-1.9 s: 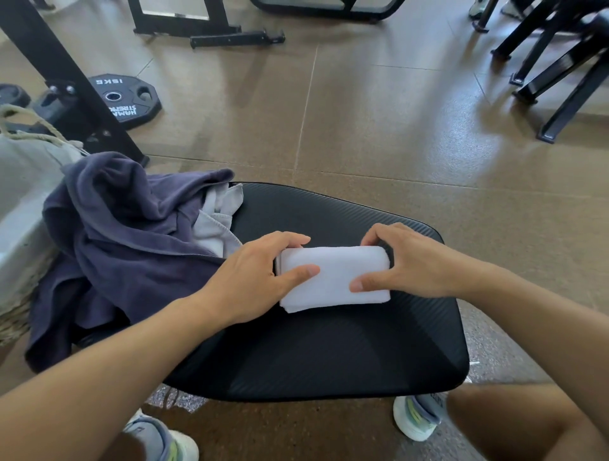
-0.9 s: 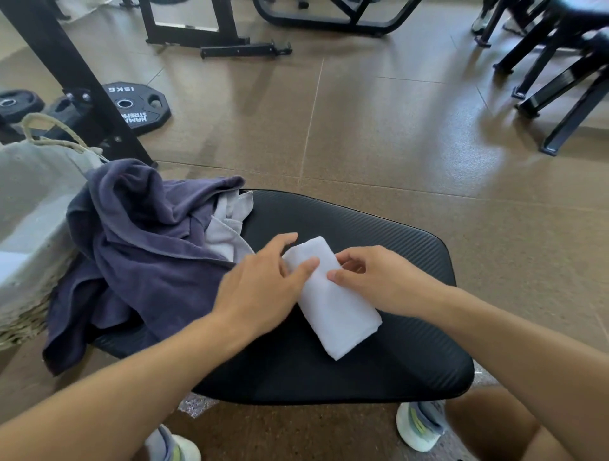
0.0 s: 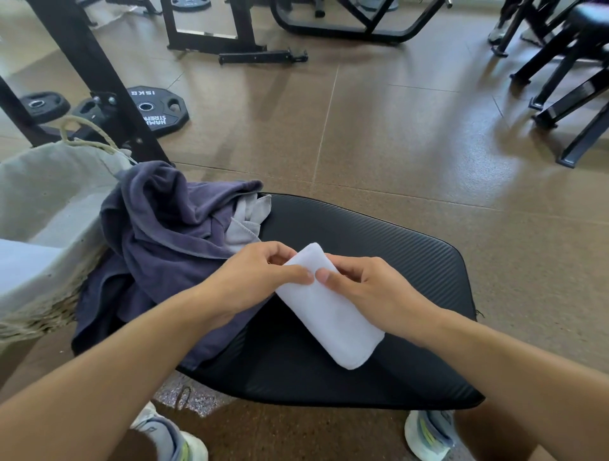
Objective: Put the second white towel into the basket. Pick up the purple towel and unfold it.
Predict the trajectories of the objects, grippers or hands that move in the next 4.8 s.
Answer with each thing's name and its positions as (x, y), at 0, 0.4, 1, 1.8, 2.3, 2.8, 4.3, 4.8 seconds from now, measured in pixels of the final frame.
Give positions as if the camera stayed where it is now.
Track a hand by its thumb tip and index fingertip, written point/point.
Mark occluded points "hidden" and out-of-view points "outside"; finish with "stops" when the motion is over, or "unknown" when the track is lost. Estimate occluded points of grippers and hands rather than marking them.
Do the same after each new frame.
folded white towel: (328, 309) (289, 306) (115, 211) (51, 232) (60, 233) (49, 221) stops
purple towel with logo: (176, 238) (176, 238) (176, 238) (176, 238) (176, 238) (176, 238) (216, 272) (290, 247)
left hand: (315, 279)/(308, 266) (284, 269)/(268, 264) (15, 204)/outside (23, 258)/(27, 276) (25, 262)/(30, 270) (51, 234)/(53, 211) (177, 213)/(177, 207) (266, 234)/(258, 222)
right hand: (318, 269)/(300, 263) (279, 266)/(263, 263) (102, 167)/(90, 145) (39, 205)/(47, 213) (48, 206)/(74, 213) (98, 182)/(85, 150) (265, 265)/(253, 230) (328, 233)/(322, 212)

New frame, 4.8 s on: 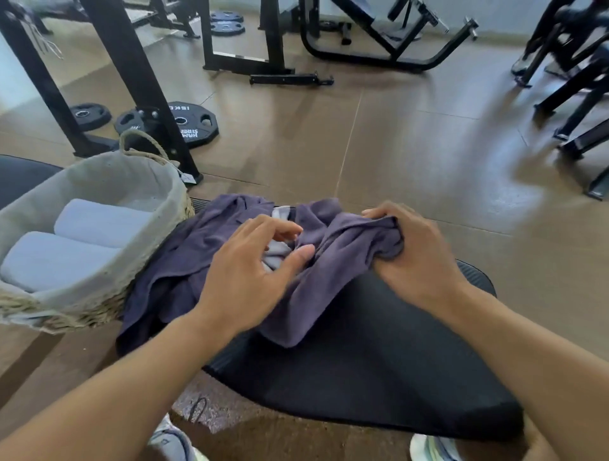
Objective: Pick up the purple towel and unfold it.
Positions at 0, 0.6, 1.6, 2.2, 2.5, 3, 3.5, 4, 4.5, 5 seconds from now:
purple towel with logo: (328, 261) (339, 273) (327, 292) (312, 282) (314, 289) (317, 297) (319, 304) (328, 286) (334, 289) (339, 272)
left hand: (310, 247)/(300, 236) (328, 253)/(338, 243) (336, 258)/(326, 255) (268, 213)/(271, 227) (270, 219)/(269, 234) (285, 242)/(278, 248) (289, 243)/(285, 248) (269, 229)/(265, 235) (267, 254)/(249, 254) (280, 212)/(270, 240)
right hand: (366, 250)/(361, 229) (347, 277)/(362, 244) (385, 231)/(376, 241) (378, 281)/(365, 263) (384, 316)/(386, 312) (382, 278)/(370, 264) (372, 292)/(332, 269) (420, 248)/(419, 230) (394, 278)/(379, 244) (386, 210)/(393, 211)

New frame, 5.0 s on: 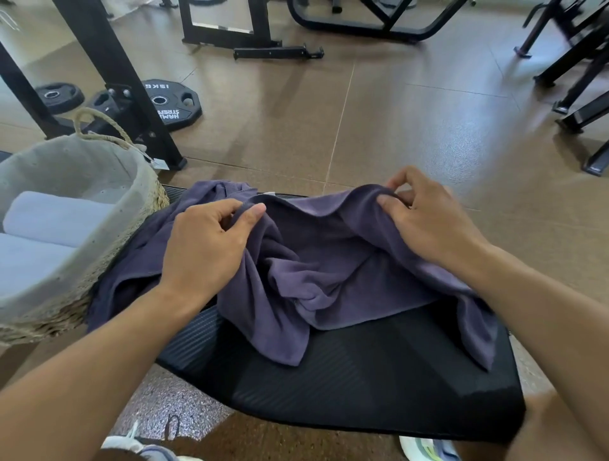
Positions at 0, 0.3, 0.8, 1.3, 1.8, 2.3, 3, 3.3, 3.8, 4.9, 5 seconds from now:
purple towel with logo: (328, 266) (337, 297) (346, 294) (351, 302) (367, 282) (369, 287) (360, 280) (359, 288) (361, 287) (372, 302) (373, 302)
left hand: (259, 201)/(249, 233) (303, 243)/(307, 228) (313, 285)/(327, 210) (307, 272)/(322, 215) (302, 244)/(300, 238) (309, 246)/(302, 263) (309, 241)/(315, 246) (306, 248)/(323, 249) (308, 249)/(321, 246) (323, 252)/(335, 254) (324, 251)/(335, 254)
right hand: (380, 195)/(387, 197) (309, 244)/(312, 236) (317, 232)/(323, 237) (307, 231)/(321, 252) (346, 194)/(342, 189) (366, 244)/(365, 248) (342, 231)/(347, 220) (348, 254)/(318, 243) (329, 238)/(341, 236) (323, 246)/(327, 243) (322, 245)/(327, 244)

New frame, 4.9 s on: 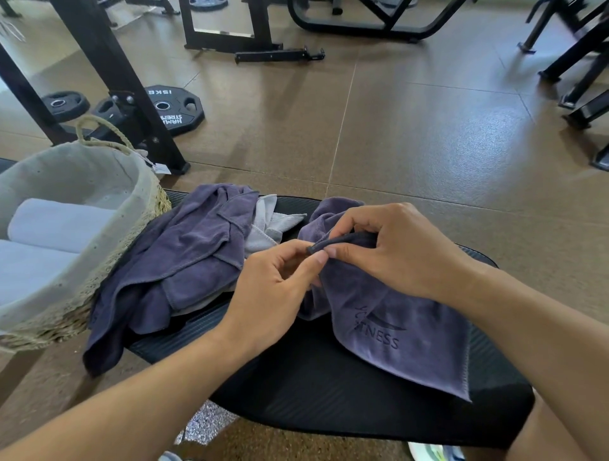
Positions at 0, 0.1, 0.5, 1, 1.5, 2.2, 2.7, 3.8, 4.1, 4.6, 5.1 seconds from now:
purple towel with logo: (376, 304) (376, 305) (378, 304) (379, 301) (378, 302) (376, 294) (323, 344) (318, 331) stops
left hand: (325, 254)/(336, 256) (326, 253)/(337, 256) (324, 257)/(337, 257) (327, 267)/(337, 259) (323, 271)/(338, 268) (319, 283)/(316, 294) (263, 237)/(264, 240) (259, 223)/(259, 228) (261, 227)/(261, 234) (265, 232)/(264, 238) (253, 232)/(255, 236)
right hand: (324, 248)/(329, 245) (324, 247)/(328, 246) (328, 251)/(327, 232) (338, 267)/(340, 253) (335, 267)/(339, 256) (368, 230)/(349, 208) (376, 307)/(360, 300) (389, 269)/(354, 234) (396, 243)/(357, 232) (383, 256)/(372, 257) (394, 292)/(397, 276)

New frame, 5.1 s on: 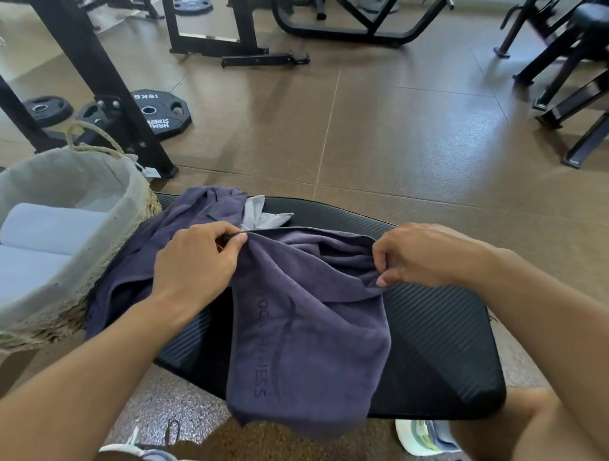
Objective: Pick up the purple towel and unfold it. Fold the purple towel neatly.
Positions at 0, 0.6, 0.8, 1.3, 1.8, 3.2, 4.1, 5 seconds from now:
purple towel with logo: (307, 323) (311, 321) (312, 326) (310, 337) (315, 321) (368, 322) (380, 254) (379, 326)
left hand: (242, 231)/(244, 234) (227, 234)/(234, 239) (229, 250)/(235, 257) (221, 256)/(221, 269) (219, 233)/(229, 248) (284, 218)/(280, 224) (302, 283)/(293, 278) (289, 417)/(279, 404)
right hand: (375, 283)/(378, 269) (410, 236)/(425, 238) (423, 239)/(437, 234) (418, 252)/(413, 250) (442, 206)/(440, 215) (444, 222)/(447, 233) (467, 305)/(478, 307) (484, 447)/(489, 440)

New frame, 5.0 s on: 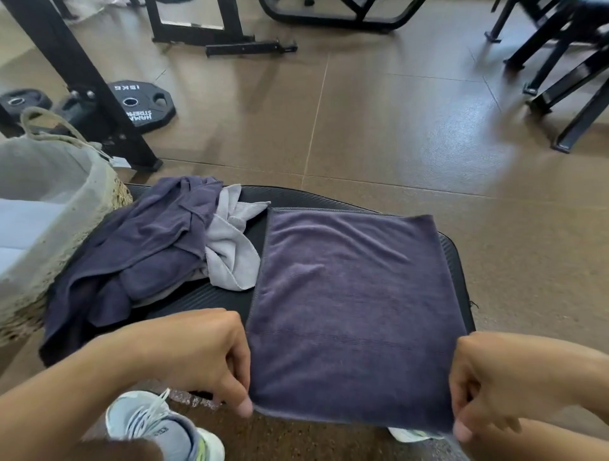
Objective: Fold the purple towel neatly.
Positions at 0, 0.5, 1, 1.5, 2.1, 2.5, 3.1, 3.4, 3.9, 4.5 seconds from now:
purple towel with logo: (354, 314) (354, 314) (350, 314) (354, 315) (354, 317) (354, 316) (350, 300) stops
left hand: (258, 410)/(249, 397) (332, 287)/(311, 235) (327, 254)/(307, 211) (346, 254)/(321, 208) (351, 262)/(339, 217) (357, 267)/(344, 219) (476, 401)/(484, 387) (466, 422)/(462, 397) (481, 417)/(481, 397) (447, 379)/(426, 353)
right hand: (458, 434)/(465, 427) (368, 275)/(376, 235) (365, 261)/(377, 222) (379, 243)/(395, 212) (421, 211)/(429, 219) (418, 223)/(429, 235) (415, 221)/(425, 225) (425, 215)/(432, 222) (423, 215)/(429, 219) (405, 170)/(415, 181)

